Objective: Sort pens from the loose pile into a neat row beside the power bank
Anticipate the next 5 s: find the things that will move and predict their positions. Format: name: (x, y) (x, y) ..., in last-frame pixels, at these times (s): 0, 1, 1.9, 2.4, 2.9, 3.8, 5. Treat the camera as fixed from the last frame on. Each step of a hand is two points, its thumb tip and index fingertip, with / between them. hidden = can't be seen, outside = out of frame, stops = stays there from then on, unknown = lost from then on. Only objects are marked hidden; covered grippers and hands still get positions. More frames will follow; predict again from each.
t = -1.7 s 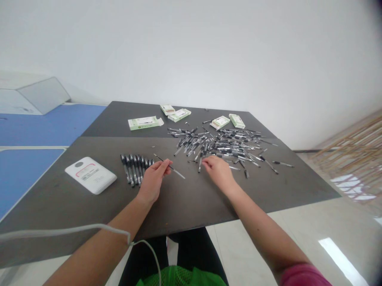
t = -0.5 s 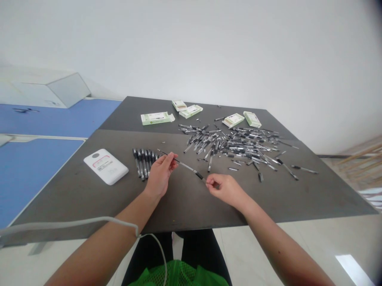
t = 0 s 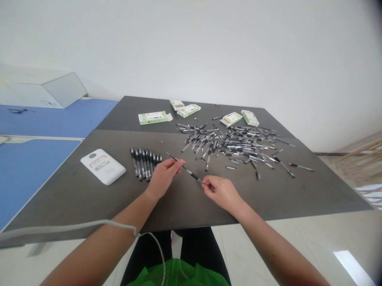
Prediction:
clear pen with black grip: (201, 181) (233, 183) (218, 187) (215, 188) (214, 190) (210, 189) (217, 189)
small silver pen tip: hidden hidden (202, 172) (204, 178) (205, 182) (202, 177) (213, 176)
left hand: (184, 162)/(187, 164) (203, 149)/(200, 150) (203, 175)/(201, 171) (205, 178)/(202, 177) (207, 183)/(204, 182) (203, 177)/(203, 176) (214, 174)/(215, 177)
right hand: (206, 186)/(203, 187) (231, 188)/(226, 186) (221, 193)/(214, 188) (219, 193)/(212, 188) (218, 195)/(212, 188) (210, 193)/(207, 192) (217, 190)/(212, 190)

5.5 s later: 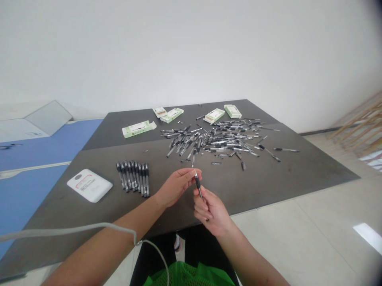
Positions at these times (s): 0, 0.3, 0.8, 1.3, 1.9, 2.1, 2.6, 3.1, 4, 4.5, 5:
clear pen with black grip: (200, 191) (201, 193) (200, 192) (203, 192) (205, 192) (203, 191) (204, 193) (212, 191) (195, 194) (193, 199) (182, 196)
small silver pen tip: (196, 175) (195, 176) (195, 175) (198, 174) (201, 176) (200, 173) (200, 177) (209, 169) (183, 188) (176, 189) (170, 189)
clear pen cap with black clip: hidden hidden hidden hidden hidden hidden hidden hidden (172, 186) (171, 191) (157, 188)
left hand: (197, 173)/(200, 176) (196, 174)/(202, 180) (195, 173)/(201, 180) (199, 173)/(205, 178) (201, 173)/(206, 180) (199, 170)/(209, 176) (200, 174)/(206, 180) (187, 164)/(187, 165) (178, 190)/(179, 183) (181, 195)/(185, 191) (163, 189)/(168, 185)
right hand: (201, 187)/(195, 195) (201, 189)/(195, 197) (201, 189)/(196, 195) (204, 187)/(200, 194) (205, 190)/(205, 196) (204, 188)/(201, 195) (204, 190)/(204, 201) (212, 181)/(207, 188) (195, 198)/(192, 203) (188, 200)/(185, 203) (179, 197)/(178, 203)

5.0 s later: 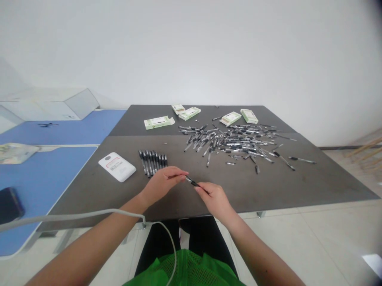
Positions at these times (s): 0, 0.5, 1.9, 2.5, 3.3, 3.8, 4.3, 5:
clear pen with black grip: (199, 187) (190, 181) (275, 156) hidden hidden hidden (301, 157) (301, 157)
small silver pen tip: (188, 179) (181, 172) hidden hidden hidden hidden hidden hidden
left hand: (184, 177)/(188, 175) (175, 171)/(180, 166) (193, 162)/(198, 160) (189, 163)/(192, 161) (190, 165)/(193, 163) (190, 166)/(195, 165) (195, 171)/(201, 163) (180, 153)/(184, 152)
right hand: (197, 187)/(194, 193) (188, 183)/(189, 191) (267, 159)/(264, 158) (290, 147)/(287, 147) (284, 144)/(287, 145) unknown

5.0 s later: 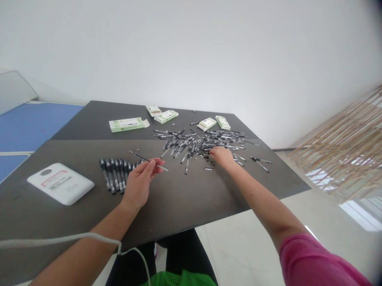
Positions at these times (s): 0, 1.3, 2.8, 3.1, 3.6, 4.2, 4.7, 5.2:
clear pen with black grip: hidden (185, 183) (215, 181) (209, 183) (200, 192) (203, 194) stops
thin ink refill: (149, 160) (157, 164) hidden hidden hidden hidden hidden hidden
small silver pen tip: hidden hidden hidden (200, 161) (197, 177) (198, 178) (200, 179) (197, 181)
left hand: (155, 162)/(161, 160) (159, 164)/(164, 164) (193, 159)/(192, 160) (201, 163)/(200, 165) (199, 174)/(197, 174) (201, 179)/(200, 180) (204, 181)/(208, 183) (200, 180)/(204, 185)
right hand: (206, 155)/(206, 149) (186, 184)/(185, 187) (214, 183)/(212, 185) (209, 187)/(208, 191) (200, 196)/(199, 200) (204, 193)/(194, 195) (203, 194)/(196, 195) (200, 195)/(197, 197)

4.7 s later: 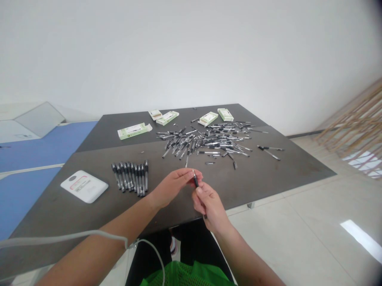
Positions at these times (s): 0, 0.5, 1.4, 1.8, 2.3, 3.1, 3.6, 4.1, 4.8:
clear pen with black grip: (198, 189) (197, 188) (223, 184) (223, 184) (208, 193) (168, 180) (169, 170) (177, 162) (169, 170)
small silver pen tip: (194, 173) (191, 175) (220, 169) (213, 174) (195, 188) (160, 174) (161, 164) (170, 153) (158, 166)
clear pen cap with black clip: (210, 163) (210, 163) (210, 162) (206, 170) (189, 187) (130, 174) hidden hidden hidden
clear pen cap with black clip: hidden hidden hidden hidden hidden hidden (151, 149) (158, 145) (147, 164)
left hand: (196, 174)/(202, 176) (193, 174)/(199, 179) (212, 166)/(212, 164) (206, 173)/(209, 171) (194, 190)/(198, 188) (132, 174)/(136, 167) (137, 157)/(142, 152) (161, 146)/(159, 147) (146, 164)/(150, 162)
right hand: (197, 187)/(193, 189) (195, 189)/(194, 191) (222, 181)/(216, 181) (223, 186)/(217, 183) (211, 197)/(203, 196) (168, 184)/(166, 188) (168, 173)/(165, 171) (175, 164)/(172, 160) (169, 172)/(164, 170)

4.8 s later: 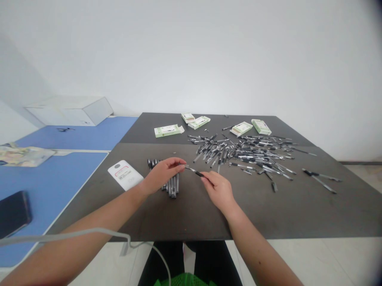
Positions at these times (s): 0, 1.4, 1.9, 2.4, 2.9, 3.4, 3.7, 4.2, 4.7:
clear pen with black grip: (203, 176) (199, 181) (199, 180) (227, 191) (262, 200) (260, 202) (261, 201) (266, 202) (267, 204)
small silver pen tip: (193, 170) hidden (189, 172) (219, 181) (255, 186) (252, 187) (254, 187) (260, 189) (255, 190)
clear pen cap with black clip: (186, 166) (189, 174) (180, 161) (203, 170) (204, 170) (205, 171) (205, 171) hidden hidden
clear pen cap with black clip: hidden hidden hidden hidden hidden hidden hidden (259, 171) (240, 185)
left hand: (185, 166)/(185, 164) (188, 172)/(191, 170) (176, 157)/(179, 157) (202, 170)/(202, 170) (208, 166)/(207, 162) (216, 140)/(214, 139) (237, 149)/(235, 149) (261, 171)/(257, 172) (239, 189)/(236, 187)
right hand: (204, 178)/(198, 174) (197, 182)/(192, 183) (197, 180)/(193, 181) (228, 192)/(223, 189) (263, 202)/(256, 197) (260, 203)/(254, 197) (262, 205)/(255, 197) (266, 206)/(259, 198) (269, 208)/(258, 199)

